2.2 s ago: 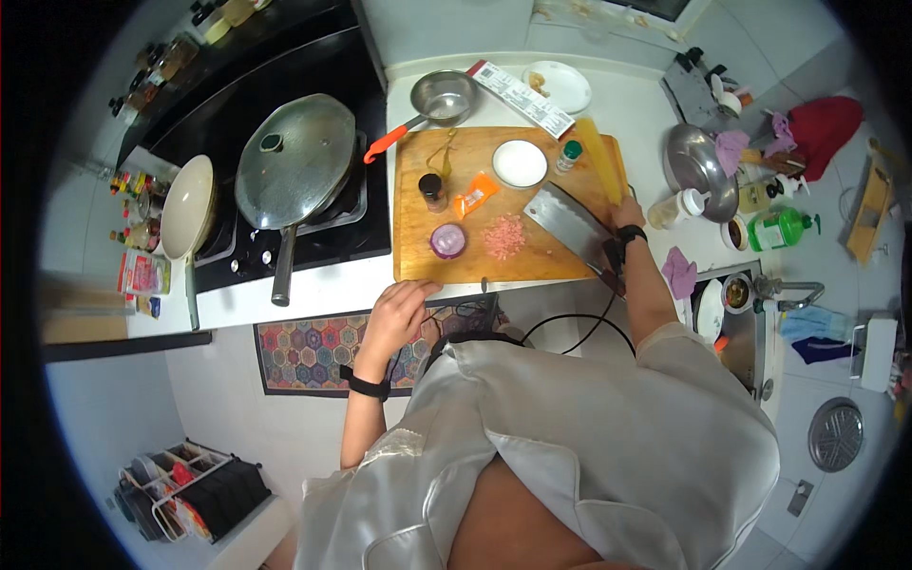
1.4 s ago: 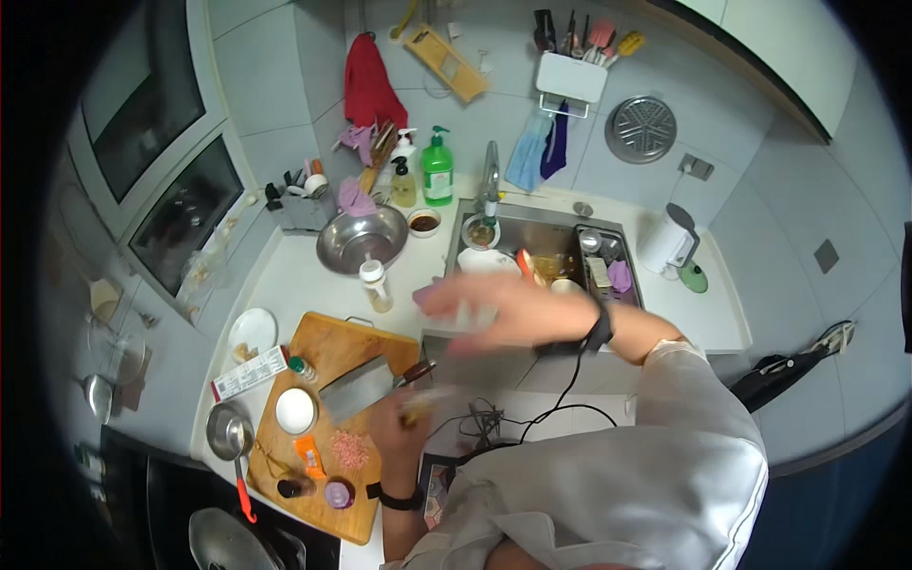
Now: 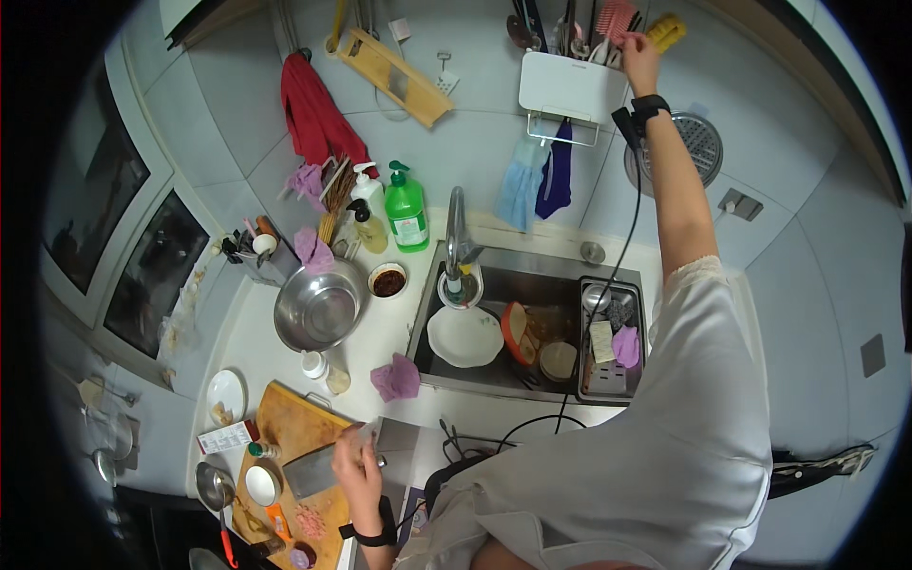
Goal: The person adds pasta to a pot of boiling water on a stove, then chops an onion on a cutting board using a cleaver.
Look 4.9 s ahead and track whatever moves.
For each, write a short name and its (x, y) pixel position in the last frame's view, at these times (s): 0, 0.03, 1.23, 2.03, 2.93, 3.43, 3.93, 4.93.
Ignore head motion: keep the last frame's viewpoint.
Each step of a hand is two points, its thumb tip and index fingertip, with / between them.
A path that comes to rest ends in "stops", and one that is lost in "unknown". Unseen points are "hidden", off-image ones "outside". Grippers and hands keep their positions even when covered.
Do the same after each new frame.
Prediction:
clear plastic pasta bag: (365, 439) (362, 437) (337, 464) (296, 566) outside outside outside outside
bundle of spaghetti: hidden hidden (343, 471) (300, 569) outside outside outside outside
white-handled scissors: (613, 46) (612, 46) (649, 108) (257, 554) (279, 556) (282, 556) (277, 560) (291, 549)
left hand: (370, 440)/(363, 429) (367, 440)/(361, 430) (314, 433)/(330, 436) (267, 537)/(261, 527) outside outside outside outside
right hand: (623, 35)/(619, 33) (628, 37)/(625, 35) (635, 117)/(631, 108) (291, 533)/(272, 517) (314, 553)/(305, 537) (317, 545)/(306, 546) (318, 563)/(309, 552) (312, 558)/(310, 543)

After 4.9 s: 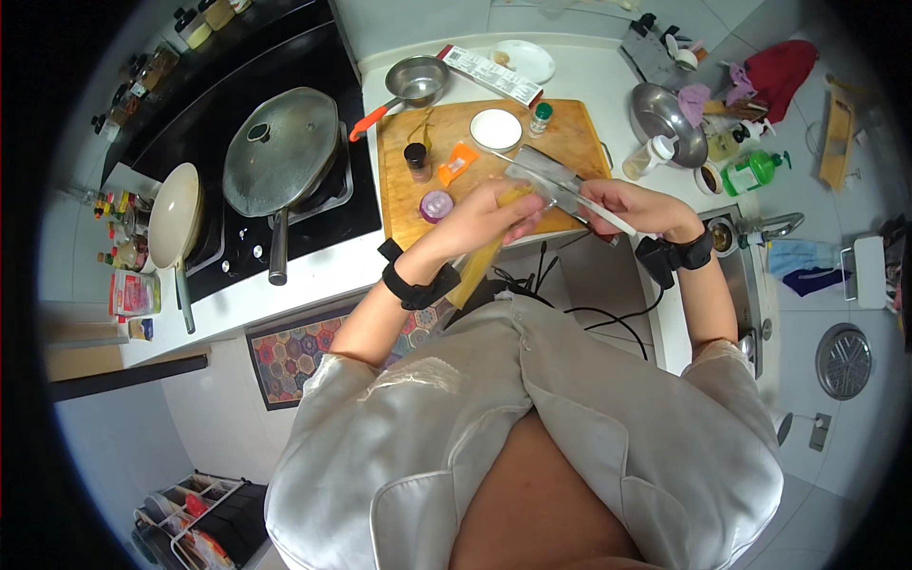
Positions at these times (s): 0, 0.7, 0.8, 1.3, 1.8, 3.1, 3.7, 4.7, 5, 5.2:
clear plastic pasta bag: (487, 249) (498, 229) (493, 235) (503, 220) (486, 246) (466, 435) (293, 433) (383, 217) (468, 226) (508, 259)
bundle of spaghetti: (483, 254) (494, 236) (491, 239) (488, 243) (486, 246) (466, 435) (291, 431) (389, 224) (473, 235) (511, 266)
white-handled scissors: (577, 198) (603, 177) stops
left hand: (541, 199)/(545, 212) (528, 188)/(529, 200) (527, 188)/(530, 196) (527, 226)/(526, 227) (512, 270)/(506, 247) (471, 445)/(478, 440) (267, 491)/(265, 467) (263, 119)/(262, 100) (297, 130)/(290, 106) (296, 126)/(293, 104)
right hand: (589, 227)/(597, 218) (602, 186)/(612, 186) (599, 167)/(607, 166) (579, 130)/(570, 137) (603, 204)/(604, 204) (412, 537)/(408, 535) (387, 433)/(345, 414) (435, 269)/(430, 249) (520, 287)/(509, 266) (550, 325)/(546, 299)

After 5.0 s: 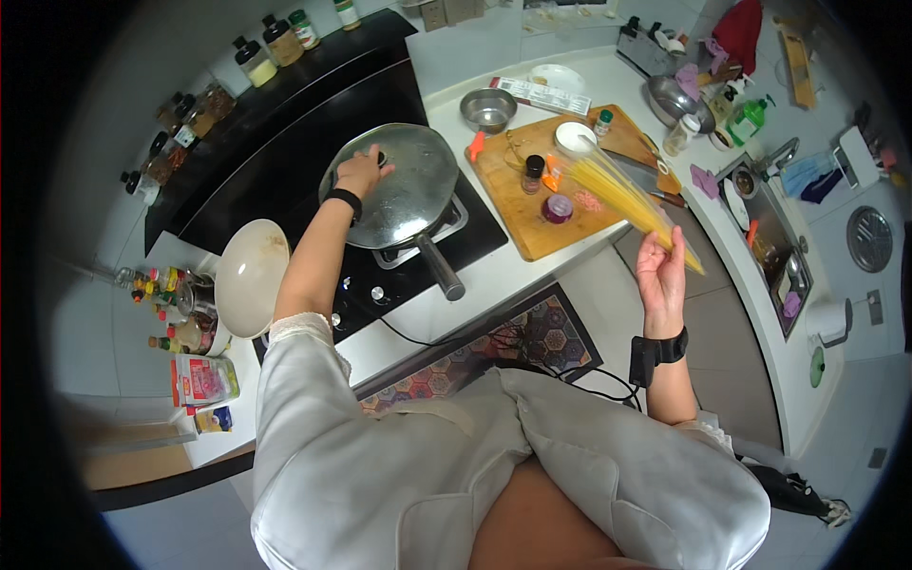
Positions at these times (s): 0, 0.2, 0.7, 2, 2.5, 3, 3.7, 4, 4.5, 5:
clear plastic pasta bag: (624, 199) (652, 220) (685, 202) (713, 227) (727, 245) (723, 233) (642, 158) (559, 157) (520, 140) (473, 139)
bundle of spaghetti: (630, 205) (655, 225) (685, 207) (711, 252) (721, 271) (717, 256) (644, 159) (564, 158) (519, 145) (471, 143)
glass pot lid: (390, 182) (392, 183) (418, 132) (506, 104) (496, 111) (481, 117) (507, 102) stops
left hand: (391, 168)/(373, 148) (385, 165)/(373, 147) (393, 96)/(369, 89) (497, 88)/(478, 85) (485, 93)/(469, 93) (466, 91)/(450, 85) (492, 65)/(476, 42) (451, 169)/(432, 144) (506, 187)/(519, 195) (489, 236)/(491, 242)
right hand: (677, 229)/(663, 219) (699, 253)/(686, 239) (722, 234)/(710, 222) (751, 254)/(746, 252) (757, 267)/(750, 264) (753, 255)/(748, 251) (691, 154)/(676, 150) (616, 142)/(596, 139) (592, 146)/(568, 145) (532, 124)/(518, 128)

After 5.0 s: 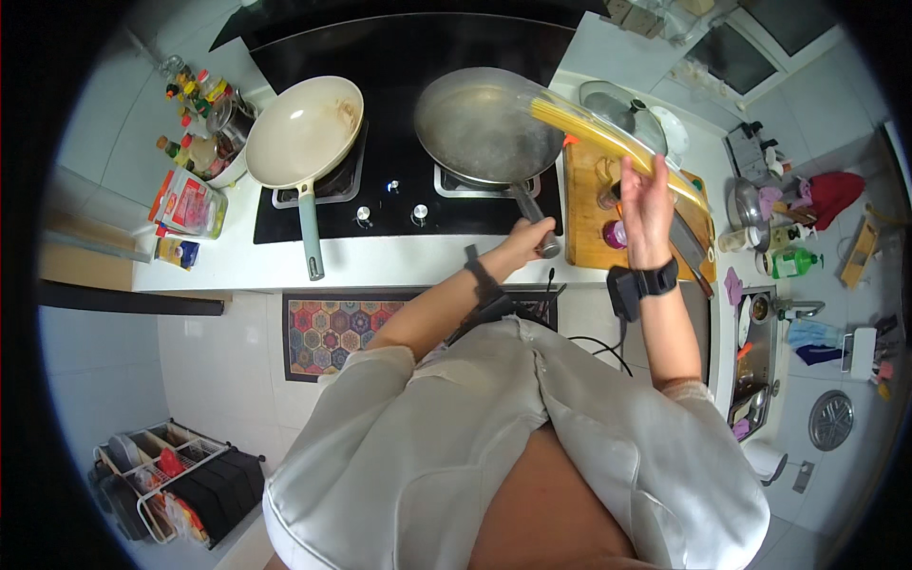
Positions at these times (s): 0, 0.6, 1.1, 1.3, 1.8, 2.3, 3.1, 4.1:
clear plastic pasta bag: (606, 135) (555, 111) (535, 91) (536, 90) (534, 99) (558, 69) (657, 189) (415, 538)
bundle of spaghetti: (610, 140) (557, 112) (515, 104) (506, 107) (500, 110) (502, 100) (487, 128) (487, 128)
left hand: (553, 221)/(551, 228) (513, 227)/(508, 233) (513, 229)/(508, 235) (513, 229)/(508, 234) (514, 226)/(508, 232) (512, 220)/(499, 223) (520, 262)/(532, 247) (616, 417)/(638, 417)
right hand: (662, 159)/(647, 153) (583, 97)/(579, 97) (543, 76)/(551, 74) (542, 85)/(546, 81) (521, 103)/(524, 97) (575, 55)/(575, 53) (705, 235)/(702, 220) (430, 536)/(432, 531)

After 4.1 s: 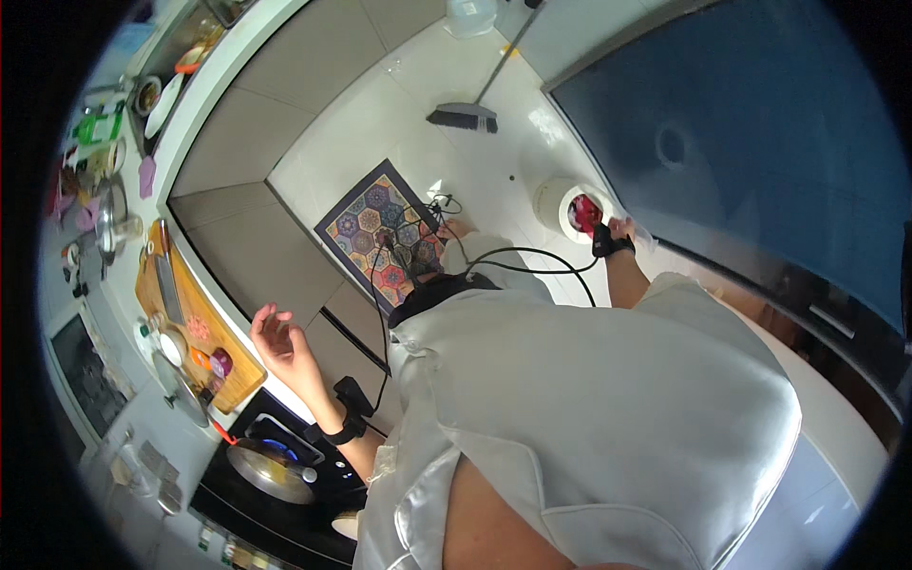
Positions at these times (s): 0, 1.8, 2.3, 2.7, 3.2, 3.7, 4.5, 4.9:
blue spaghetti package: hidden (507, 499) (514, 490) (504, 524) (514, 542) (515, 539) (478, 550) (445, 529)
bundle of spaghetti: hidden hidden hidden hidden (522, 545) (522, 554) outside (423, 569)
left hand: (290, 324)/(265, 305) (502, 505)/(491, 511) (514, 502)/(511, 502) (509, 534)/(505, 533) (517, 547)/(511, 548) (524, 546)/(511, 547) (489, 554)/(470, 546) (451, 528)/(430, 516)
right hand: (627, 216)/(621, 214) (485, 508)/(485, 506) (508, 520)/(508, 515) (502, 557)/(499, 555) (514, 569)/(509, 569) (520, 569)/(511, 565) outside outside

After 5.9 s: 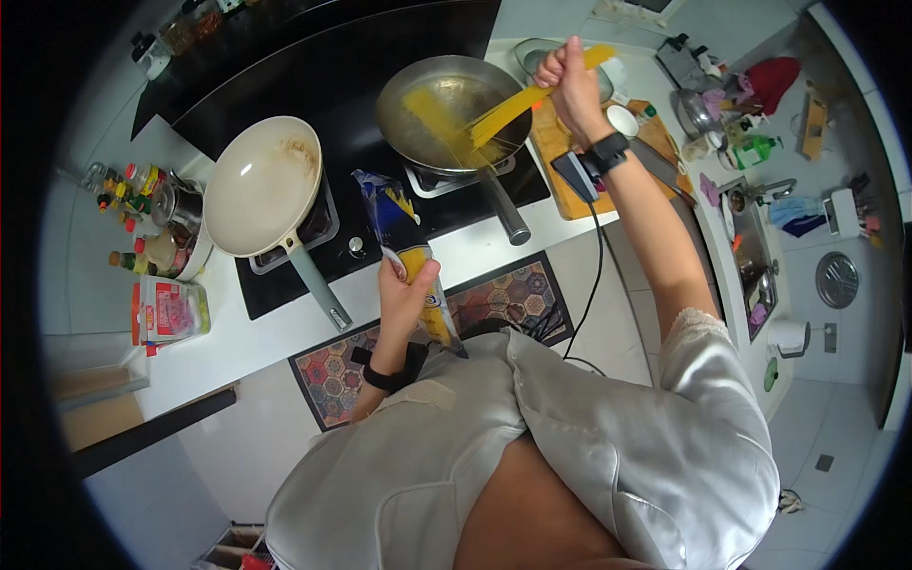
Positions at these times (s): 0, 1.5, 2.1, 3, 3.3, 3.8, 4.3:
bundle of spaghetti: (534, 95) (504, 102) (465, 92) (470, 80) (453, 72) (477, 97) (506, 118)
right hand: (578, 37)/(568, 70) (499, 97)/(500, 100) (450, 93)/(446, 94) (472, 68)/(473, 69) (444, 65)/(445, 65) (467, 102)/(460, 103) (494, 107)/(497, 111)

